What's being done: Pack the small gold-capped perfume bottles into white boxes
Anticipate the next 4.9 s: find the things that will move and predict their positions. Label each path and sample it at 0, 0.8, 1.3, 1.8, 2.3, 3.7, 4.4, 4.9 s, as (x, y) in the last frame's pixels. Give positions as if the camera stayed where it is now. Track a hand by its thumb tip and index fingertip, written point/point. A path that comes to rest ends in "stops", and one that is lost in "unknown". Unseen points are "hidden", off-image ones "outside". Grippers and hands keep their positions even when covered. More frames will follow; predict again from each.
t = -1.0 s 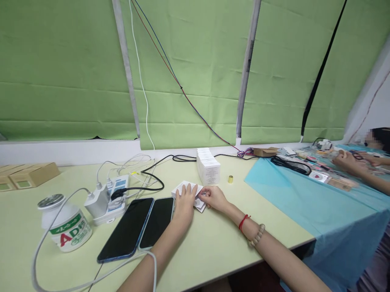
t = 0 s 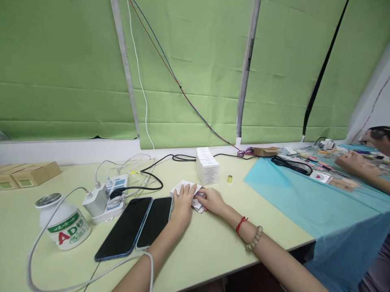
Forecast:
small white cardboard box: (186, 194) (189, 190) (190, 190) (190, 191) (192, 188) (183, 188) (182, 190) (187, 188)
left hand: (185, 200)/(196, 187) (204, 201)/(200, 195) (199, 195)/(198, 200) (196, 191)/(200, 194) (197, 194)/(197, 190) (192, 206)/(199, 189) (193, 205)/(196, 192) (192, 203)/(200, 186)
right hand: (197, 198)/(196, 200) (198, 197)/(200, 199) (200, 195)/(198, 198) (203, 197)/(198, 197) (199, 195)/(199, 192) (198, 192)/(195, 191) (196, 191)/(192, 193) (201, 190)/(201, 190)

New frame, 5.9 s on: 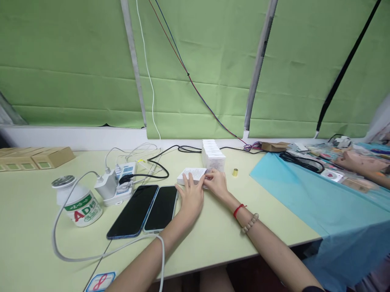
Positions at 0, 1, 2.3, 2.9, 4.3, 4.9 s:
left hand: (199, 188)/(204, 175) (204, 186)/(200, 170) (183, 179)/(188, 166) (191, 182)/(197, 172) (197, 180)/(200, 168) (194, 175)/(195, 169)
right hand: (203, 178)/(201, 179) (204, 173)/(204, 171) (207, 168)/(207, 164) (202, 170)/(209, 175) (203, 174)/(209, 182) (212, 167)/(219, 176)

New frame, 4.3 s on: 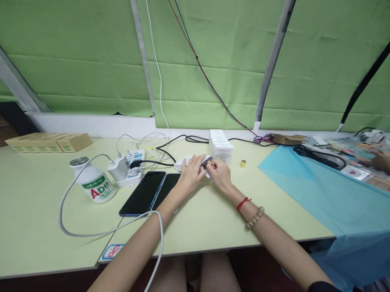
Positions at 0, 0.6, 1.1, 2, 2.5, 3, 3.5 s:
small white cardboard box: (190, 164) (198, 162) stops
small clear glass perfume bottle: (207, 163) (210, 161) (208, 169) (210, 169) (247, 151) (257, 153) (241, 150)
left hand: (201, 168)/(205, 157) (199, 163)/(200, 157) (210, 177)/(208, 166) (210, 177)/(213, 171) (219, 187)/(224, 177) (222, 195)/(227, 195) (222, 192)/(226, 191)
right hand: (208, 162)/(214, 171) (218, 156)/(224, 166) (215, 159)/(224, 167) (204, 165)/(210, 159) (240, 149)/(257, 140) (252, 151)/(256, 147) (242, 151)/(245, 144)

